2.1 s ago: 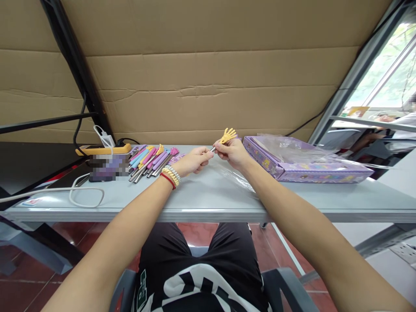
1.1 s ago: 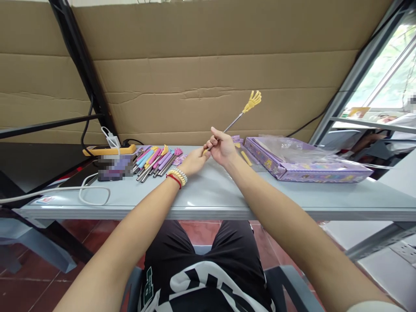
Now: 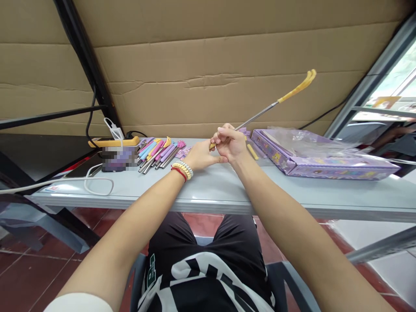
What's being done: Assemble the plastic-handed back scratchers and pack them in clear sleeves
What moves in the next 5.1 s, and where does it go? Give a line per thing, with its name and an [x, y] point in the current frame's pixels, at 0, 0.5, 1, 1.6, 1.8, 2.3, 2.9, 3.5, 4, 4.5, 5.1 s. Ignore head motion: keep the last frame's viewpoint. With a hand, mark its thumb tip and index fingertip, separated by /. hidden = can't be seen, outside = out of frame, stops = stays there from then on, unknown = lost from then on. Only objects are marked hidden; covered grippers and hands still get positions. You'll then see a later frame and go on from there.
yellow-handed back scratcher with metal shaft: [260, 114] [275, 121] [308, 123] [273, 115] [273, 113] [270, 116] [235, 142] [199, 131] [140, 142] [141, 147] [143, 147]
yellow handle grip: [212, 146] [213, 145] [174, 121] hidden hidden hidden hidden hidden hidden hidden hidden
left hand: [229, 160]/[216, 153] [227, 153]/[209, 156] [176, 122]/[180, 125] [141, 141]/[138, 140] [143, 144]/[140, 142] [152, 132]/[152, 133] [200, 152]/[199, 157] [186, 136]/[187, 138] [138, 145]/[137, 149] [139, 151]/[138, 150] [133, 137]/[135, 133]
right hand: [217, 128]/[233, 136] [230, 120]/[244, 135] [284, 112]/[282, 131] [256, 110]/[254, 128] [252, 110]/[252, 128] [257, 107]/[251, 130] [293, 116]/[276, 127] [243, 111]/[223, 127] [228, 113]/[215, 133] [222, 117]/[213, 138] [221, 121]/[227, 133]

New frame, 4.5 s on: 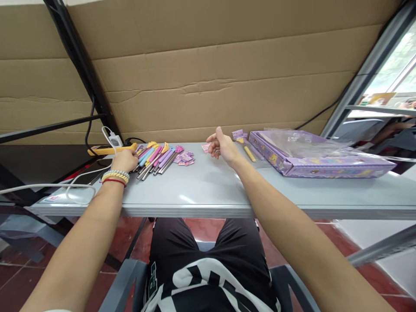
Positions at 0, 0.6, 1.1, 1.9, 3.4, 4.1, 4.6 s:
clear plastic sleeve: [231, 171] [231, 171] [231, 173] [205, 202] [190, 208] [186, 205] [192, 208]
pink paper label card: [206, 148] [206, 148] [207, 147] [215, 145] [216, 152] [215, 155] [216, 156]
left hand: [137, 157]/[137, 156] [131, 144]/[134, 140] [203, 146]/[203, 146] [210, 157]/[207, 159] [211, 154]/[211, 152] stops
right hand: [216, 122]/[209, 142] [216, 126]/[222, 137] [216, 167]/[226, 162] [215, 153]/[219, 142] [216, 158]/[217, 150] [219, 160]/[214, 157] [223, 152]/[220, 153]

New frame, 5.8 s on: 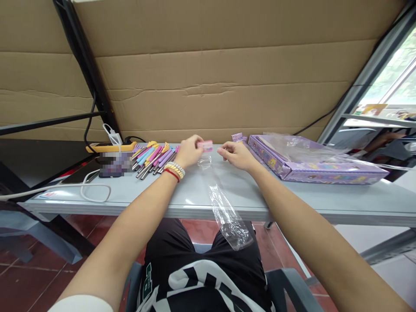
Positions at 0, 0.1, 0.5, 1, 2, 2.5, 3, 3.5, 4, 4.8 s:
clear plastic sleeve: [222, 202] [222, 202] [222, 202] [222, 202] [232, 185] [234, 191] [201, 146] [295, 130] [288, 148] [288, 148]
pink paper label card: [205, 146] [188, 135] [185, 154] [190, 157] hidden hidden hidden hidden hidden hidden
left hand: [200, 147]/[203, 144] [183, 138]/[185, 132] [179, 154]/[182, 152] [185, 158]/[183, 157] [185, 158]/[189, 160] [209, 149]/[207, 156] [186, 133]/[187, 140] [196, 139]/[194, 142] [195, 149]/[194, 150] [197, 156]/[196, 157]
right hand: [216, 150]/[220, 155] [216, 152]/[220, 157] [213, 166]/[213, 159] [206, 171]/[209, 153] [222, 158]/[221, 145] [214, 161]/[217, 147] [210, 165]/[206, 147] [282, 130]/[291, 128] [264, 122]/[271, 125] [244, 158]/[247, 153]

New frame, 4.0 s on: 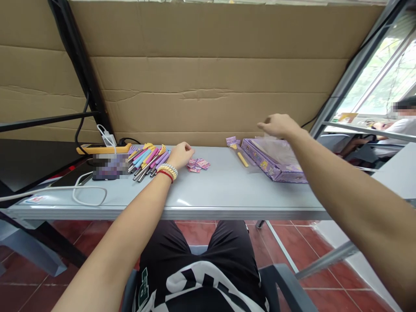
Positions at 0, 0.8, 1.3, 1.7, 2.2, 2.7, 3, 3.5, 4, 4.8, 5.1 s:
yellow-handed back scratcher with yellow grip: [240, 156] [238, 153] [205, 144] [200, 148] [190, 143] [192, 142] [194, 143] [205, 146] [237, 116] [242, 118] [219, 125]
clear plastic sleeve: [242, 159] [238, 153] [203, 141] [200, 146] [190, 139] [188, 139] [189, 139] [184, 138] [175, 140] [205, 175] [205, 176]
purple paper label card: [231, 140] [230, 142] [185, 121] [178, 123] [157, 122] [159, 124] [165, 119] [154, 125] [148, 130] [207, 148] [212, 154]
left hand: [193, 152]/[191, 153] [194, 159]/[193, 160] [204, 146]/[200, 154] [205, 149]/[202, 151] [191, 139]/[190, 142] [190, 140]/[188, 143] [195, 141]/[193, 143] [164, 129]/[165, 131] [159, 131]/[160, 134] [204, 157]/[200, 160] [209, 164]/[208, 164]
right hand: [256, 127]/[262, 131] [238, 161]/[241, 156] [213, 156]/[215, 159] [208, 161]/[207, 161] [223, 147]/[222, 149] [212, 157]/[211, 154] [212, 159]/[211, 152] [226, 156]/[221, 151] [238, 130]/[242, 143] [218, 149]/[227, 144] [211, 159]/[219, 150]

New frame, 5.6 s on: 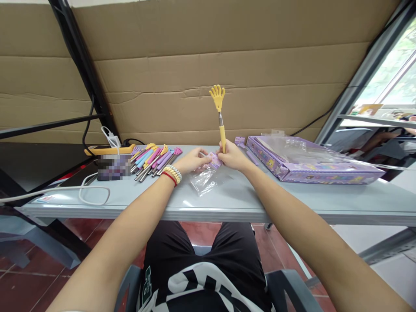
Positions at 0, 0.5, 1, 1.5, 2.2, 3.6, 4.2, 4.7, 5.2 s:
yellow-handed back scratcher with yellow grip: [221, 120] [230, 122] [218, 122] [237, 117] [213, 130] [216, 129] [237, 105] [331, 55] [303, 67]
clear plastic sleeve: [205, 178] [207, 178] [225, 168] [229, 154] [211, 155] [213, 163] [240, 138] [324, 102] [300, 150]
purple paper label card: [214, 159] [212, 159] [205, 145] [194, 158] hidden hidden hidden hidden hidden
left hand: [213, 161]/[209, 158] [212, 159]/[213, 155] [203, 144]/[198, 146] [195, 158]/[193, 159] [199, 144]/[197, 148] [182, 141]/[182, 136] [188, 137]/[183, 133] [196, 149]/[196, 144] [198, 151]/[198, 149]
right hand: [218, 157]/[221, 148] [213, 150]/[224, 144] [216, 161]/[227, 149] [224, 151]/[236, 141] [214, 164]/[223, 152] [211, 157]/[225, 154] [232, 139]/[237, 137] [299, 101]/[317, 106] [294, 88]/[290, 106]

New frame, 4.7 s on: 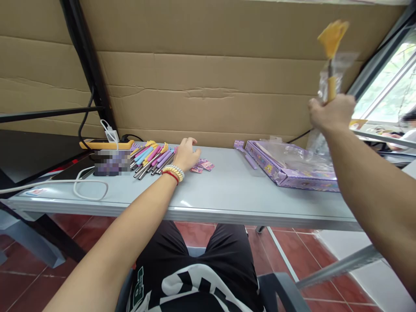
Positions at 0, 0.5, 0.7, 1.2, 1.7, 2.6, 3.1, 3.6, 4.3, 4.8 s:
yellow-handed back scratcher with yellow grip: [332, 69] [307, 78] [272, 85] [229, 141] [221, 147] [217, 149] stops
clear plastic sleeve: [324, 113] [297, 157] stops
left hand: [197, 149]/[198, 144] [200, 152]/[200, 150] [205, 148]/[202, 156] [213, 158]/[208, 167] [198, 150]/[198, 153] [210, 154]/[208, 155] [210, 152]/[211, 152] [215, 154]/[210, 159] [219, 157]/[212, 163] [220, 155]/[208, 163]
right hand: [299, 110]/[315, 116] [297, 98]/[292, 114] [251, 109]/[253, 126] [213, 143]/[213, 155] [230, 139]/[231, 144] [218, 144]/[224, 145] [214, 147]/[222, 149] [210, 150]/[218, 150] [213, 154]/[219, 151] [214, 151]/[219, 147]

